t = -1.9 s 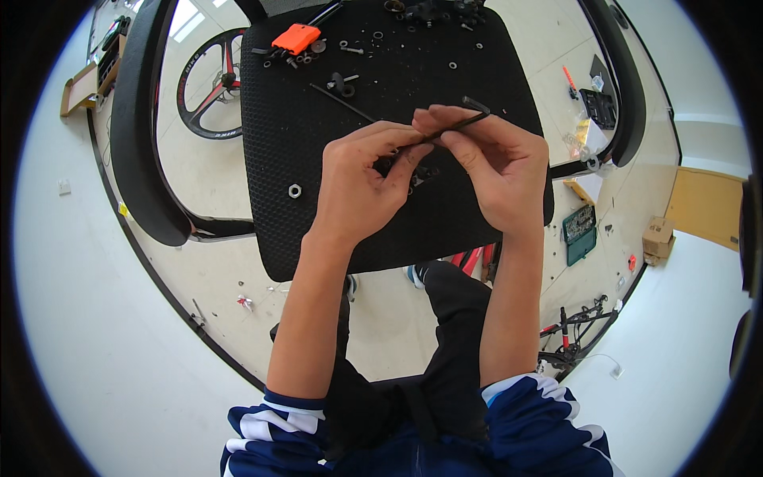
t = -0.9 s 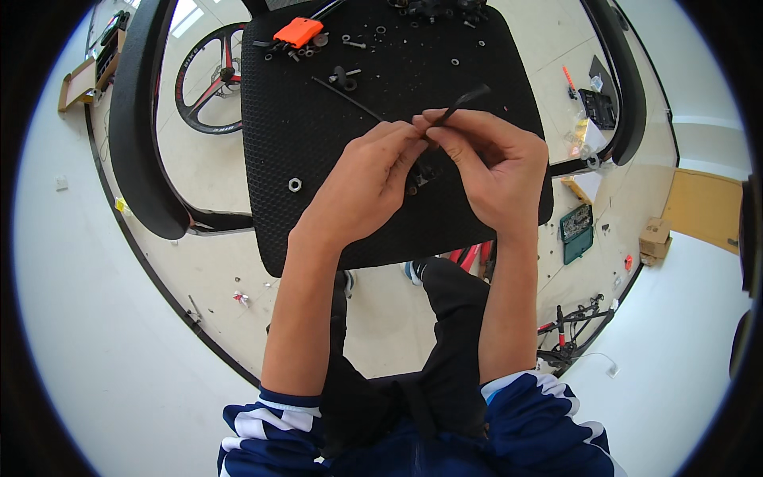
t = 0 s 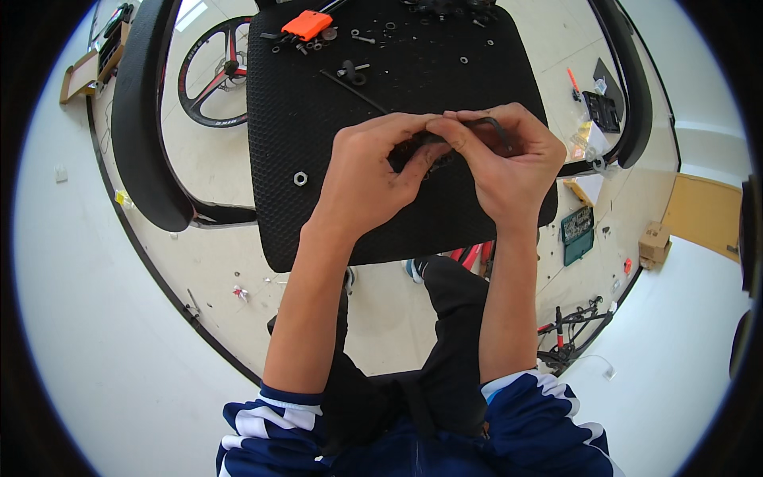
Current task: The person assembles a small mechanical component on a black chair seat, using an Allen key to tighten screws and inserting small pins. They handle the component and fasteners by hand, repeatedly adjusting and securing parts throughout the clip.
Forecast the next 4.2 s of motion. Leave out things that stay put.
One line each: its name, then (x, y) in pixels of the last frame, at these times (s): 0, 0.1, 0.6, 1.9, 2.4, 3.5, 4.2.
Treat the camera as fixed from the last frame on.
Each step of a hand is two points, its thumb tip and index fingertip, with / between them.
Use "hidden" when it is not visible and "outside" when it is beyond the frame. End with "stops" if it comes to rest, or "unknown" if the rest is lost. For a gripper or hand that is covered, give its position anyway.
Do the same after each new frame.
large black Allen key: (475, 123) (470, 118) (460, 115) (499, 136) (489, 121) (479, 119) (493, 129)
black bicycle stem with clamp plate and bolts: (409, 150) (406, 149) (401, 151) (418, 162) (415, 164) (422, 164) (422, 161)
left hand: (427, 145)/(436, 127) (427, 141)/(435, 124) (429, 138)/(431, 126) (456, 155)/(459, 136) (437, 153)/(450, 139) (444, 157)/(449, 140) (443, 157)/(453, 138)
right hand: (442, 122)/(456, 117) (439, 121)/(454, 115) (448, 120)/(448, 101) (476, 136)/(495, 122) (475, 135)/(475, 111) (464, 134)/(471, 120) (467, 135)/(476, 117)

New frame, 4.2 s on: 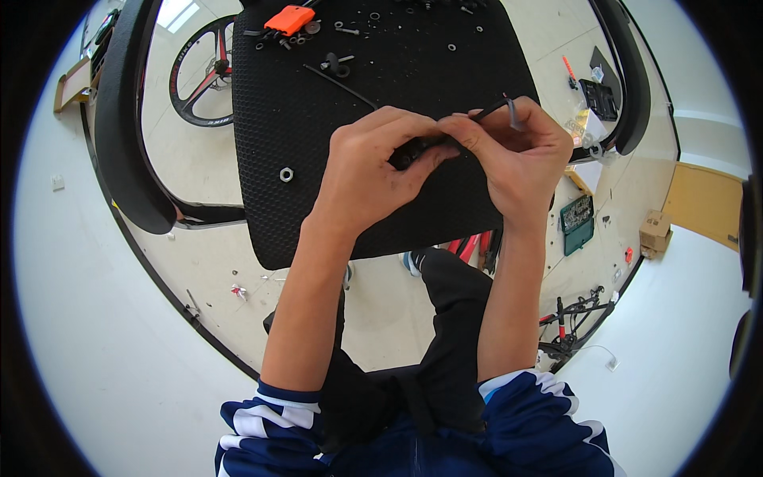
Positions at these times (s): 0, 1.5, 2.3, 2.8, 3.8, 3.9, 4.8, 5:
large black Allen key: (480, 116) (468, 111) (477, 114) (480, 113) (480, 105) (480, 107) (472, 113) (472, 133)
black bicycle stem with clamp plate and bolts: (409, 151) (403, 148) (405, 153) (413, 155) (408, 145) (406, 146) (387, 152) (388, 169)
left hand: (430, 147)/(440, 127) (431, 142)/(438, 125) (432, 146)/(442, 130) (442, 150)/(443, 137) (438, 160)/(437, 117) (438, 160)/(436, 118) (424, 149)/(422, 134) (425, 152)/(430, 136)
right hand: (453, 123)/(463, 104) (453, 117)/(463, 99) (456, 117)/(462, 93) (453, 121)/(463, 107) (466, 106)/(470, 85) (460, 110)/(467, 91) (457, 122)/(458, 98) (452, 129)/(462, 109)

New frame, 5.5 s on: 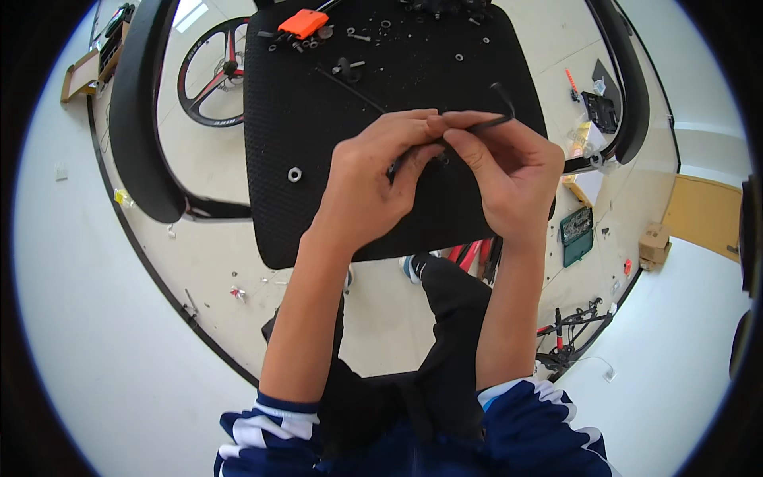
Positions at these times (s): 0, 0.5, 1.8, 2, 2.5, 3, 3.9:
large black Allen key: (478, 128) (495, 135) (496, 108) (506, 117) (497, 117) (482, 122) (472, 113)
black bicycle stem with clamp plate and bolts: (401, 162) (408, 161) (427, 140) (423, 140) (415, 146) (435, 150) (414, 143)
right hand: (449, 133)/(452, 114) (462, 124)/(462, 105) (474, 114)/(485, 104) (474, 118)/(482, 105) (456, 119)/(466, 117) (455, 122)/(450, 105) (455, 125)/(459, 111)

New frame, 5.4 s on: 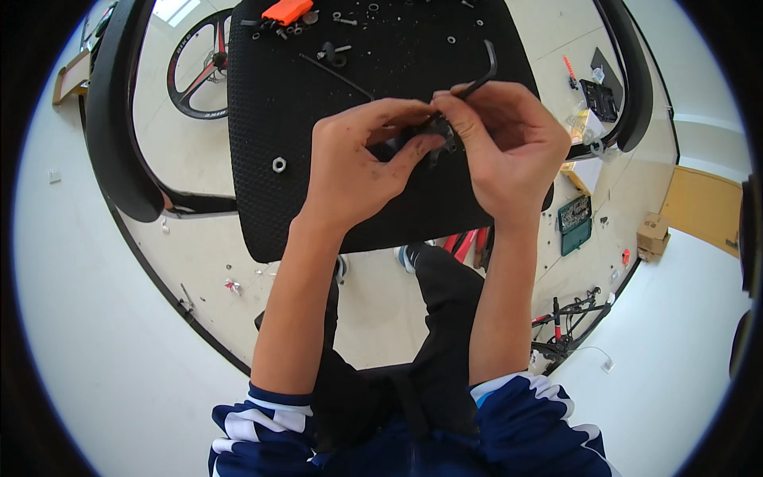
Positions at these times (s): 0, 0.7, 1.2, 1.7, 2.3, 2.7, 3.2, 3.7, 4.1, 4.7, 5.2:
large black Allen key: (466, 92) (490, 95) (494, 95) (498, 103) (484, 92) (479, 89) (485, 92) (472, 83) (490, 98) (488, 108) (491, 108)
black bicycle stem with clamp plate and bolts: (408, 136) (409, 137) (408, 136) (407, 131) (407, 134) (425, 143) (427, 147) (426, 147) (407, 142) (406, 139) (417, 145)
left hand: (425, 138)/(428, 108) (429, 141)/(422, 125) (430, 140)/(425, 126) (439, 124)/(432, 104) (429, 121)/(435, 107) (432, 126)/(437, 106) (434, 126)/(438, 109) (426, 125)/(437, 103) (430, 127)/(437, 108) (429, 127)/(435, 111) (442, 137)/(447, 119)
right hand: (443, 108)/(453, 97) (476, 96)/(488, 84) (481, 94)/(490, 84) (463, 103)/(483, 95) (465, 102)/(469, 82) (462, 97)/(468, 76) (462, 97)/(467, 74) (463, 97)/(466, 67) (458, 108)/(464, 87) (460, 104)/(461, 87) (465, 113)/(479, 94)

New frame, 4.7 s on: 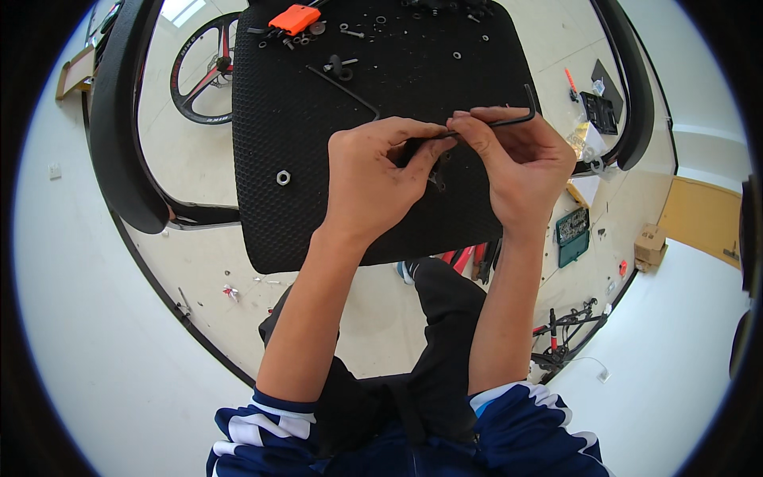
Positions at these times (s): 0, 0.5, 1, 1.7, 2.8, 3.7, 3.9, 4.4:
large black Allen key: (495, 124) (498, 125) (485, 128) (515, 119) (475, 155) (484, 142) (486, 139) (466, 155)
black bicycle stem with clamp plate and bolts: (412, 151) (424, 158) (421, 154) (435, 157) (410, 156) (410, 146) (411, 145) (414, 173)
left hand: (435, 140)/(442, 124) (448, 151)/(454, 134) (446, 157)/(446, 123) (464, 168)/(441, 143) (402, 89)/(409, 172) (403, 116)/(400, 142) (390, 97)/(421, 129) (404, 100)/(440, 161)
right hand: (468, 119)/(469, 103) (472, 129)/(486, 110) (467, 126)/(468, 108) (496, 111)/(507, 94) (444, 155)/(444, 154) (453, 136)/(456, 167) (491, 138)/(491, 172) (467, 159)/(471, 175)

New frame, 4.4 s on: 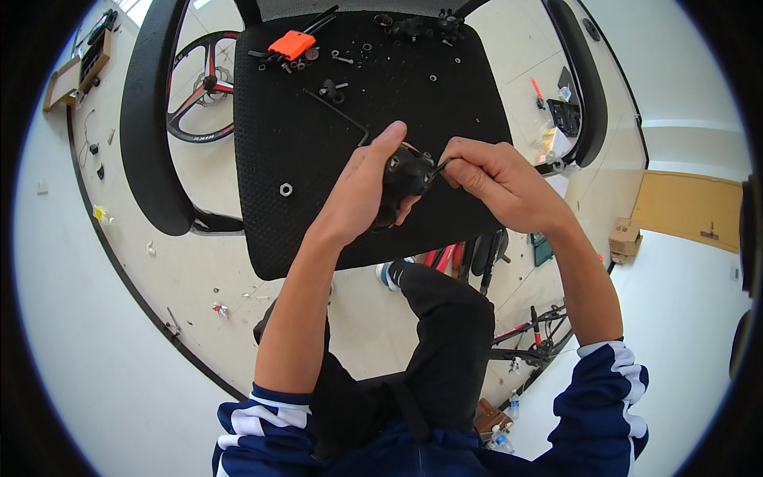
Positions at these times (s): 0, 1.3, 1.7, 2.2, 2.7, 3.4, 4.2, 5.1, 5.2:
large black Allen key: (445, 165) (430, 167) (442, 166) (460, 165) (455, 178) (455, 187) hidden (410, 154) (413, 156)
black bicycle stem with clamp plate and bolts: (402, 181) (414, 189) (393, 163) (407, 214) (422, 187) (424, 209) (399, 151) (393, 175) (396, 179)
left hand: (393, 121)/(422, 171) (414, 148)/(416, 187) (414, 145)/(400, 183) (408, 150)/(425, 198) (429, 156)/(430, 172) (421, 153)/(443, 194) (429, 150)/(391, 144) (409, 182)/(385, 161) (410, 186)/(386, 165)
right hand: (446, 167)/(450, 181) (428, 178)/(436, 167) (422, 164)/(434, 177) (460, 165)/(482, 179) (451, 180)/(464, 190) (452, 191)/(468, 202) (428, 149)/(433, 163) (424, 154)/(424, 160) (428, 159)/(425, 164)

